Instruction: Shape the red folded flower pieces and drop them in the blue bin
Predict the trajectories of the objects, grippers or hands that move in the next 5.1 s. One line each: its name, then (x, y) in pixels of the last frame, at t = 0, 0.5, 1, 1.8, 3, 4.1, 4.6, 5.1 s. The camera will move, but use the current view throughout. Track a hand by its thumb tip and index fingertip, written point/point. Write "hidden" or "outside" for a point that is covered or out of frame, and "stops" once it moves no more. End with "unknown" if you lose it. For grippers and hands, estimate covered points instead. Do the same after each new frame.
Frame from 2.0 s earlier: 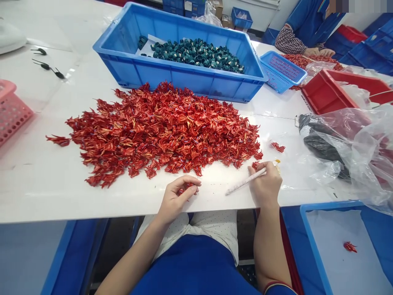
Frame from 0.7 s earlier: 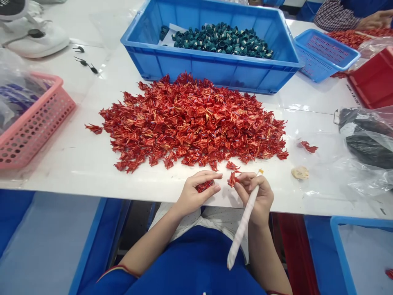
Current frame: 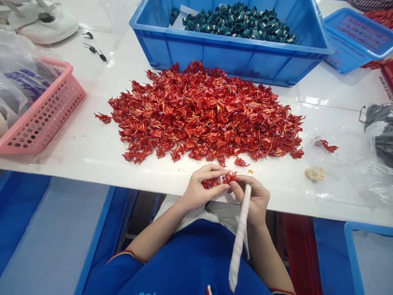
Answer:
white-handled brush: (241, 229) (254, 237) (263, 210) (313, 194) (312, 177) (312, 177) (312, 177) (306, 183)
red folded flower piece: (230, 178) (232, 178) (266, 169) (333, 142) stops
red folded flower piece: (241, 162) (241, 162) (241, 162) (241, 162) (232, 182) (231, 177) (231, 176) (225, 175)
left hand: (230, 186)/(232, 174) (232, 185)/(227, 174) (227, 180)/(229, 175) (226, 179)/(227, 178) (230, 181)/(224, 186) (226, 180)/(225, 186) (226, 179)/(225, 185) (222, 176)/(218, 183)
right hand: (230, 183)/(233, 181) (231, 184)/(236, 185) (264, 169)/(272, 170) (324, 202)/(325, 195) (238, 174)/(225, 170) (229, 183)/(241, 178) (241, 181)/(248, 171) (305, 186)/(300, 180)

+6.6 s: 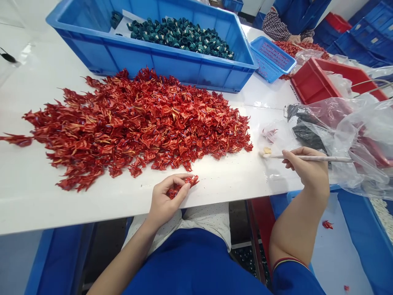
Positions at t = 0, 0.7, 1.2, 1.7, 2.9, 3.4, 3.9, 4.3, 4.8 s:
white-handled brush: (307, 157) (301, 160) (292, 168) (315, 172) (236, 213) (226, 217) (224, 219) (228, 221) (219, 220)
right hand: (282, 152)/(286, 157) (273, 153)/(280, 163) (260, 163)/(269, 168) (290, 156)/(291, 165) (209, 193)/(214, 200) (202, 194)/(205, 204) (201, 195)/(206, 205) (202, 198)/(206, 210) (199, 193)/(203, 205)

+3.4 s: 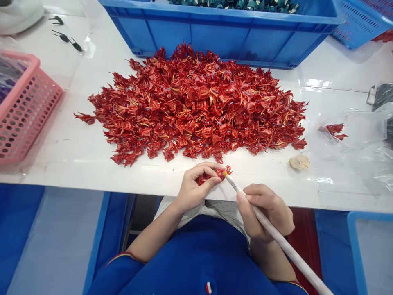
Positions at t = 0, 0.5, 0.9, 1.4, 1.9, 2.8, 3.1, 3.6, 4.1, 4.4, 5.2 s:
white-handled brush: (276, 235) (273, 236) (278, 240) (269, 237) (263, 236) (275, 238) (274, 237) (271, 233) (284, 233) (304, 201) (303, 192)
right hand: (237, 192)/(241, 206) (236, 193)/(242, 207) (236, 198)/(242, 214) (234, 191)/(239, 208) (233, 191)/(238, 209) (239, 196)/(244, 214) (237, 195)/(241, 211) (237, 186)/(242, 203) (240, 185)/(246, 201) (240, 178)/(252, 194) (253, 164)/(261, 176)

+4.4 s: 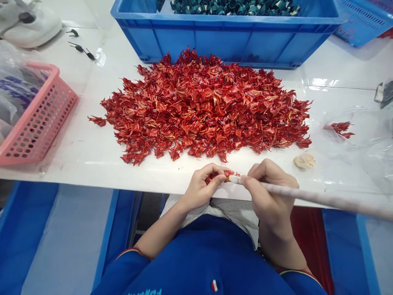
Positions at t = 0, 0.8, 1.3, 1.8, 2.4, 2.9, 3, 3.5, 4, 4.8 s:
white-handled brush: (308, 196) (307, 187) (295, 190) (288, 191) (258, 218) (285, 210) (280, 205) (232, 174) (273, 201) (253, 215)
bunch of red flower pieces: (209, 179) (208, 178) (206, 175) (203, 173) (201, 173) (209, 174) (209, 173) (199, 177) (204, 176) (203, 176)
red folded flower piece: (231, 175) (229, 176) (226, 173) (225, 173) (224, 166) (221, 165) (220, 165) hidden hidden hidden
red folded flower piece: hidden hidden hidden hidden hidden hidden hidden (225, 156) (231, 171) (226, 168)
left hand: (229, 175)/(224, 180) (226, 171)/(221, 177) (223, 167)/(218, 174) (220, 166)/(218, 174) (220, 165)/(215, 172) (216, 164)/(215, 159) (215, 162)/(217, 158) (197, 162)/(199, 171) (227, 172)/(224, 172) (223, 171)/(218, 176)
right hand: (244, 175)/(257, 190) (257, 161)/(265, 173) (260, 168)/(267, 178) (257, 169)/(263, 179) (231, 186)/(234, 198) (259, 177)/(261, 180) (265, 164)/(257, 156) (223, 161)/(227, 165) (236, 171)/(252, 172) (225, 174)/(227, 174)

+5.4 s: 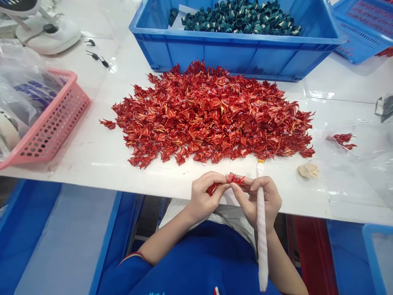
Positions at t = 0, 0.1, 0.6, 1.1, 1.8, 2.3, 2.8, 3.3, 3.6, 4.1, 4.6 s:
white-handled brush: (262, 225) (263, 228) (268, 224) (272, 233) (282, 240) (258, 190) (246, 176) (228, 181) (231, 183) (259, 202) (260, 201)
bunch of red flower pieces: (212, 188) (213, 189) (212, 186) (211, 185) (210, 183) (183, 186) (105, 205) (106, 200) stops
red folded flower piece: (235, 179) (236, 179) (236, 179) (232, 176) (231, 175) (197, 182) hidden hidden hidden hidden hidden
red folded flower piece: hidden hidden hidden hidden hidden hidden hidden (216, 159) (219, 162) (228, 169) (230, 170)
left hand: (231, 182)/(230, 187) (231, 184)/(231, 188) (230, 180)/(228, 188) (230, 178)/(226, 185) (231, 177)/(224, 184) (192, 181)/(189, 190) (91, 204)/(80, 209) (168, 168)/(167, 169) (209, 172)/(210, 168) (231, 173)/(224, 174) (233, 173)/(223, 176)
right hand: (231, 186)/(247, 190) (232, 186)/(249, 194) (245, 182)/(249, 185) (239, 194)/(244, 200) (241, 198)/(245, 211) (246, 163)/(250, 165) (240, 161)/(243, 165) (218, 165)/(222, 169) (224, 167)/(227, 175) (236, 172)/(248, 176) (235, 173)/(248, 174)

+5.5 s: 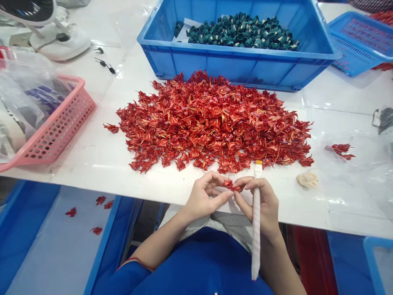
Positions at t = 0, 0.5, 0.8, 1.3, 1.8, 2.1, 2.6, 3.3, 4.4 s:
white-handled brush: (257, 219) (244, 189) (252, 198) (253, 223) (391, 190) (323, 226) (270, 218) (257, 217) (267, 235)
red folded flower piece: (231, 185) (218, 180) (218, 181) hidden hidden hidden hidden hidden hidden
red folded flower piece: hidden (233, 169) (235, 173) (231, 187) (346, 151) stops
red folded flower piece: hidden hidden hidden (237, 172) (239, 170) (236, 176) (236, 182) (242, 185) (238, 186)
left hand: (236, 192)/(222, 187) (227, 179)/(219, 176) (225, 177)/(218, 178) (236, 194)/(223, 192) (236, 181)/(242, 176) (238, 184)/(238, 173) (233, 185)/(240, 177) (241, 194)/(239, 177) (232, 182)/(240, 175)
right hand: (235, 191)/(245, 192) (238, 173)/(243, 180) (241, 175)/(251, 183) (233, 194)/(245, 201) (386, 161)/outside (304, 174)/(286, 177) (238, 186)/(243, 174) (236, 192)/(248, 191) (236, 192)/(244, 186)

